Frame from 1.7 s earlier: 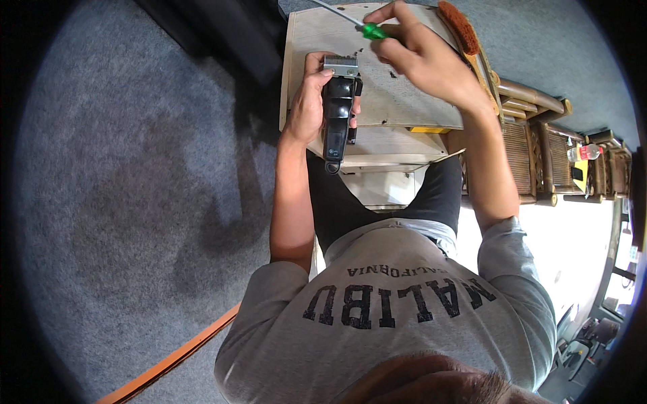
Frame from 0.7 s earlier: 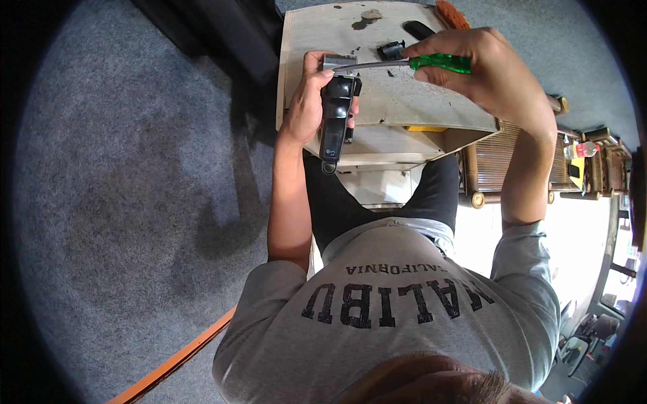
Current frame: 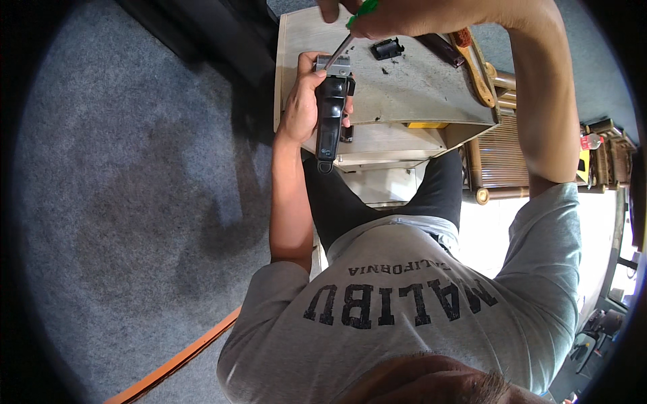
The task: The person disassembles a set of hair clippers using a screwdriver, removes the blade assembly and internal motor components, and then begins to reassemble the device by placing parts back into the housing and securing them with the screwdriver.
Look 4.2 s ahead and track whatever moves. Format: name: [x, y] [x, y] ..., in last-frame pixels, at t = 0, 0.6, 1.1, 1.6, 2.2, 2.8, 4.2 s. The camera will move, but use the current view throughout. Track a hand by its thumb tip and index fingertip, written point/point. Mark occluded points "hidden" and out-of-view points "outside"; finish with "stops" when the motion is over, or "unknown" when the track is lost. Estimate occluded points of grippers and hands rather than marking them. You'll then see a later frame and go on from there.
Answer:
green-handled screwdriver: [358, 17] [344, 14] [323, 15] [331, 17] [325, 16] [338, 15] [334, 19]
left hand: [320, 72]/[333, 64] [319, 73]/[333, 63] [330, 77]/[333, 67] [334, 76]/[333, 67] [332, 76]/[332, 67] [338, 73]/[337, 65] [348, 73]/[335, 57]
right hand: [379, 21]/[385, 25] outside outside outside outside outside outside

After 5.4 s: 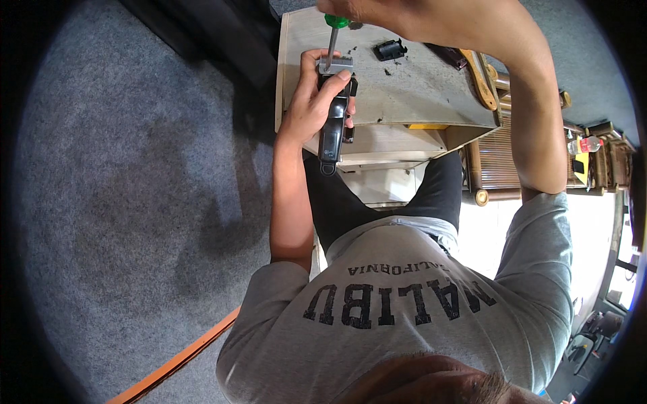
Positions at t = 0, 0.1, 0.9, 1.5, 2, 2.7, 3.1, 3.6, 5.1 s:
black hair clipper: [335, 112] [334, 112] [333, 113] [334, 110] [329, 93] [344, 66] [345, 70] [362, 65] [354, 72]
green-handled screwdriver: [337, 22] [338, 24] [337, 18] [433, 14] [394, 66] [390, 75] [387, 75] [393, 67] [386, 76]
left hand: [348, 75]/[336, 58] [349, 74]/[336, 58] [347, 74]/[335, 58] [339, 68]/[336, 55] [285, 46]/[326, 45] [279, 39]/[313, 28] [273, 41]/[307, 34] [342, 46]/[328, 22] [312, 47]/[334, 38]
right hand: [312, 2]/outside outside outside [445, 31]/[445, 33] [360, 62]/[373, 89] [355, 87]/[358, 82] [356, 86]/[360, 90] [357, 82]/[377, 71] [348, 102]/[377, 67]

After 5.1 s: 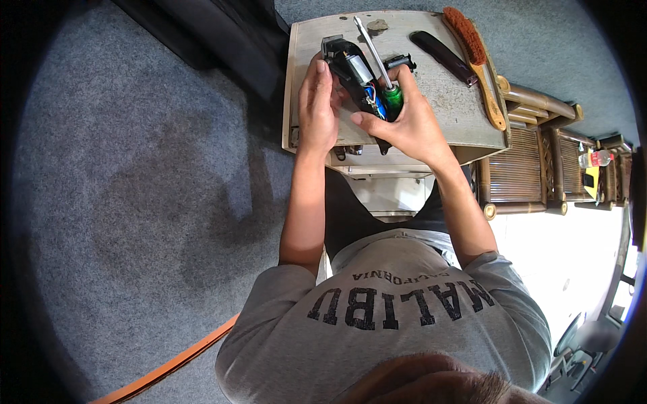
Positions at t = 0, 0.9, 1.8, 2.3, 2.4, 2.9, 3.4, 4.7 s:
black hair clipper: [361, 89] [375, 89] [333, 100] [338, 102] [339, 103] [347, 104] [350, 110] [343, 105]
green-handled screwdriver: [393, 94] [408, 88] [404, 87] [408, 75] [417, 72] [419, 54] [410, 25] [461, 47]
left hand: [319, 63]/[342, 53] [317, 62]/[362, 49] [297, 54]/[338, 64] [299, 58]/[347, 70] [300, 59]/[348, 70] [322, 58]/[349, 48] [333, 60]/[355, 52] [320, 54]/[342, 68]
right hand: [354, 120]/[385, 84] [391, 91]/[377, 108] [381, 80]/[378, 96] [407, 88]/[405, 65] [419, 84]/[414, 63] [431, 66]/[415, 49] [406, 30]/[404, 20] [430, 47]/[447, 48]

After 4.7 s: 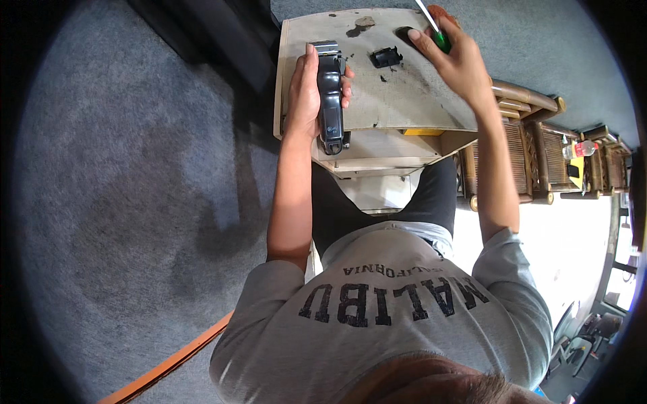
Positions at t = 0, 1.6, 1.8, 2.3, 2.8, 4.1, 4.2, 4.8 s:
black hair clipper: [331, 96] [306, 95] [307, 96] [300, 102] [302, 102] [317, 103] [316, 103] [328, 103]
green-handled screwdriver: [441, 38] [410, 62] [409, 63] [411, 64] [411, 65] [408, 57] [406, 57] [422, 58]
left hand: [309, 47]/[329, 61] [273, 52]/[311, 55] [282, 52]/[313, 59] [273, 54]/[310, 51] [272, 58]/[318, 52] [281, 56]/[325, 64] [280, 56]/[323, 62] [293, 60]/[329, 67]
right hand: [412, 39]/[427, 40] [400, 65]/[409, 60] [401, 65]/[408, 60] [401, 65]/[408, 62] [401, 67]/[409, 64] [395, 59]/[410, 60] [395, 60]/[410, 61] [404, 56]/[415, 61]

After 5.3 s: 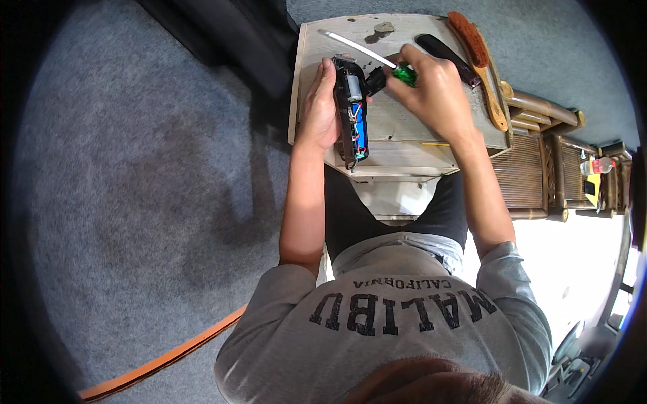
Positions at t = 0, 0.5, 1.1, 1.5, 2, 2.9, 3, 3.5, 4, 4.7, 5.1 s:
green-handled screwdriver: [402, 73] [369, 59] [376, 89] [378, 89] [377, 92] [375, 92] [376, 89] [376, 92] [375, 95] [386, 84] [384, 86]
small black plastic motor cover: [375, 81] [349, 81] [347, 86] [350, 88] [350, 88] [348, 91] [350, 90] [351, 93] [354, 95] [357, 96] [362, 103]
right hand: [391, 76]/[403, 66] [342, 63]/[363, 63] [353, 105]/[356, 72] [356, 115]/[360, 69] [358, 113]/[362, 70] [354, 114]/[360, 74] [354, 114]/[360, 74] [351, 120]/[360, 77] [355, 117]/[366, 80] [366, 90]/[376, 87] [365, 95]/[372, 84]

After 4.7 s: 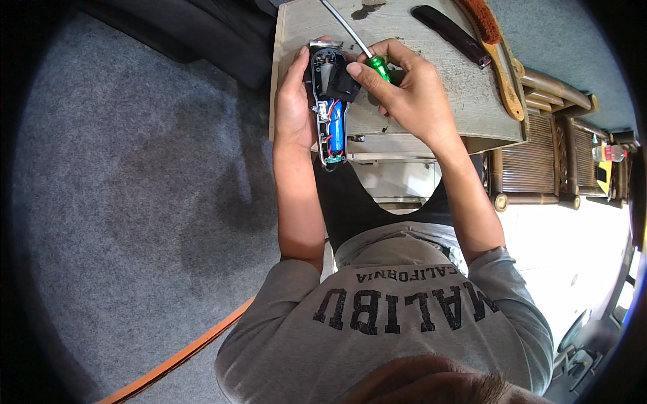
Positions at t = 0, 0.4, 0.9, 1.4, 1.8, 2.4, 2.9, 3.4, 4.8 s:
green-handled screwdriver: [377, 66] [375, 68] [372, 70] [370, 69] [374, 71] [372, 69] [379, 67] [385, 63] [368, 55]
small black plastic motor cover: [344, 82] [350, 89] [353, 93] [348, 87] [348, 88] [346, 90] [350, 78] [348, 69] [334, 70]
left hand: [298, 51]/[331, 40] [296, 52]/[329, 41] [296, 50]/[329, 40] [288, 52]/[321, 40] [291, 50]/[323, 39] [288, 53]/[323, 43] [288, 50]/[318, 40] [290, 49]/[321, 40] [300, 47]/[325, 40]
right hand: [353, 75]/[366, 69] [352, 80]/[361, 66] [354, 86]/[353, 65] [348, 85]/[358, 73] [352, 84]/[349, 68] [348, 82]/[358, 71] [357, 80]/[361, 64] [368, 74]/[361, 55] [349, 64]/[341, 44]

